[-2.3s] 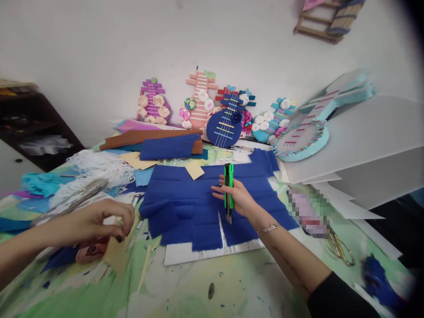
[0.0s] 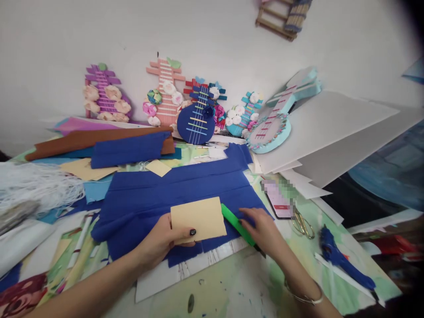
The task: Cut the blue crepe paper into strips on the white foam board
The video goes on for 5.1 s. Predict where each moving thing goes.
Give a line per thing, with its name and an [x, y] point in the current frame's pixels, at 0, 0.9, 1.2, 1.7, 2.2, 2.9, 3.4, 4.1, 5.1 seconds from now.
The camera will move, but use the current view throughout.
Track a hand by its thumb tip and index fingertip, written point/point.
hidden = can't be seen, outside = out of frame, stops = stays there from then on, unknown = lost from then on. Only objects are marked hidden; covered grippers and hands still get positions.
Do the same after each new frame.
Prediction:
pale yellow rectangular card: [198, 221] [187, 206] [189, 211] [188, 212] [189, 213] [191, 216] [195, 221] [197, 226] [198, 229]
green utility knife: [240, 227] [231, 218] stops
gold-handled scissors: [301, 223] [298, 220] [236, 236] [230, 237] [229, 236] [230, 237] [232, 241] [233, 243] [232, 246]
left hand: [198, 230]/[200, 216] [190, 214]/[190, 204] [192, 218]/[192, 208] [192, 220]/[191, 206] [193, 221]/[192, 207] [194, 223]/[194, 211] [197, 229]/[197, 215] [200, 235]/[201, 224] [201, 238]/[203, 223]
right hand: [247, 218]/[241, 210] [278, 224]/[271, 220] [232, 233]/[224, 240] [219, 234]/[219, 242] [215, 234]/[219, 246] [216, 233]/[221, 248] [217, 238]/[221, 246] [216, 238]/[221, 248] [213, 242]/[212, 247]

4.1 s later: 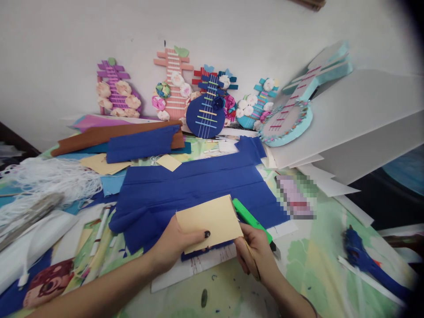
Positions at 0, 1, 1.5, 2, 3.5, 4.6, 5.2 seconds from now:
pale yellow rectangular card: [209, 223] [210, 227] [205, 208] [208, 208] [190, 203] stops
gold-handled scissors: [247, 244] [247, 247] [291, 237] hidden [228, 249] stops
left hand: [212, 234]/[213, 222] [213, 237]/[215, 221] [204, 211]/[207, 207] [201, 206]/[206, 208] [203, 218]/[205, 209] stops
right hand: [229, 236]/[234, 247] [226, 241]/[225, 246] [279, 230]/[283, 231] unknown

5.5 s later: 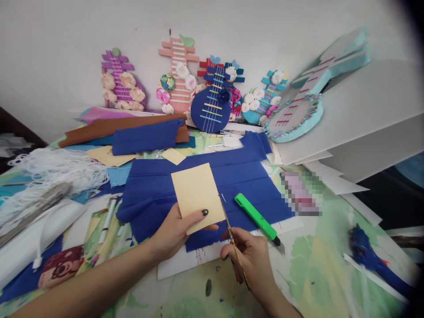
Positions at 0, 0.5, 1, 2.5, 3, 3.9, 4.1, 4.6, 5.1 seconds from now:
pale yellow rectangular card: [198, 197] [203, 204] [207, 208] [214, 220] [218, 228] [217, 229] [218, 230] [217, 230] [215, 224]
gold-handled scissors: [234, 242] [235, 242] [235, 241] [237, 237] [240, 233] [239, 233] [239, 233] [239, 235] [244, 233]
left hand: [211, 211]/[214, 205] [216, 219]/[219, 219] [218, 225]/[222, 224] [223, 241]/[230, 235] [227, 250]/[236, 242] [227, 254]/[234, 245] [226, 256]/[233, 246] [221, 258]/[233, 242] [224, 247]/[234, 237]
right hand: [219, 241]/[222, 247] [220, 241]/[222, 245] [217, 241]/[222, 245] [224, 235]/[223, 242] [233, 229]/[221, 227] [228, 229]/[225, 236] [228, 229]/[227, 238] [225, 231]/[226, 240] [231, 227]/[230, 238]

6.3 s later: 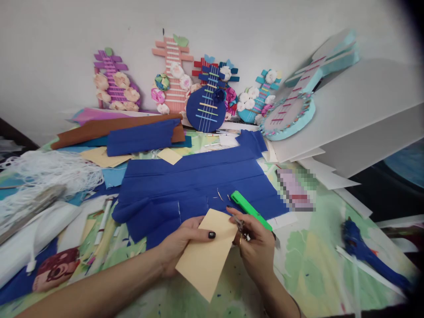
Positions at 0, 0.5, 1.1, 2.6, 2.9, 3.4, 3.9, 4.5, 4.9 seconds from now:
pale yellow rectangular card: [207, 254] [191, 201] [188, 200] [183, 198] stops
gold-handled scissors: [242, 229] [234, 243] [225, 246] stops
left hand: [217, 237]/[225, 225] [198, 200]/[196, 194] [197, 197]/[194, 192] [191, 196]/[186, 192] stops
right hand: [234, 229]/[229, 222] [218, 239]/[213, 235] [210, 243]/[205, 241] [207, 243]/[207, 251] stops

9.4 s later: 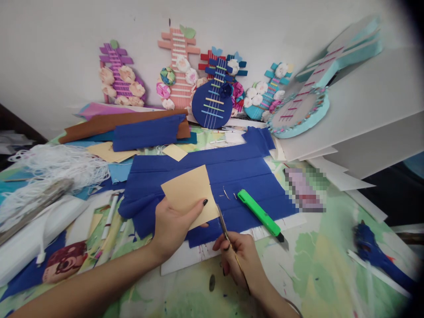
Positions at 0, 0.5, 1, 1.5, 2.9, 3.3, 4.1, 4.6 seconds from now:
left hand: [205, 198]/[196, 197] [205, 199]/[196, 198] [205, 199]/[196, 197] [205, 199]/[197, 196] [214, 208]/[212, 201] stops

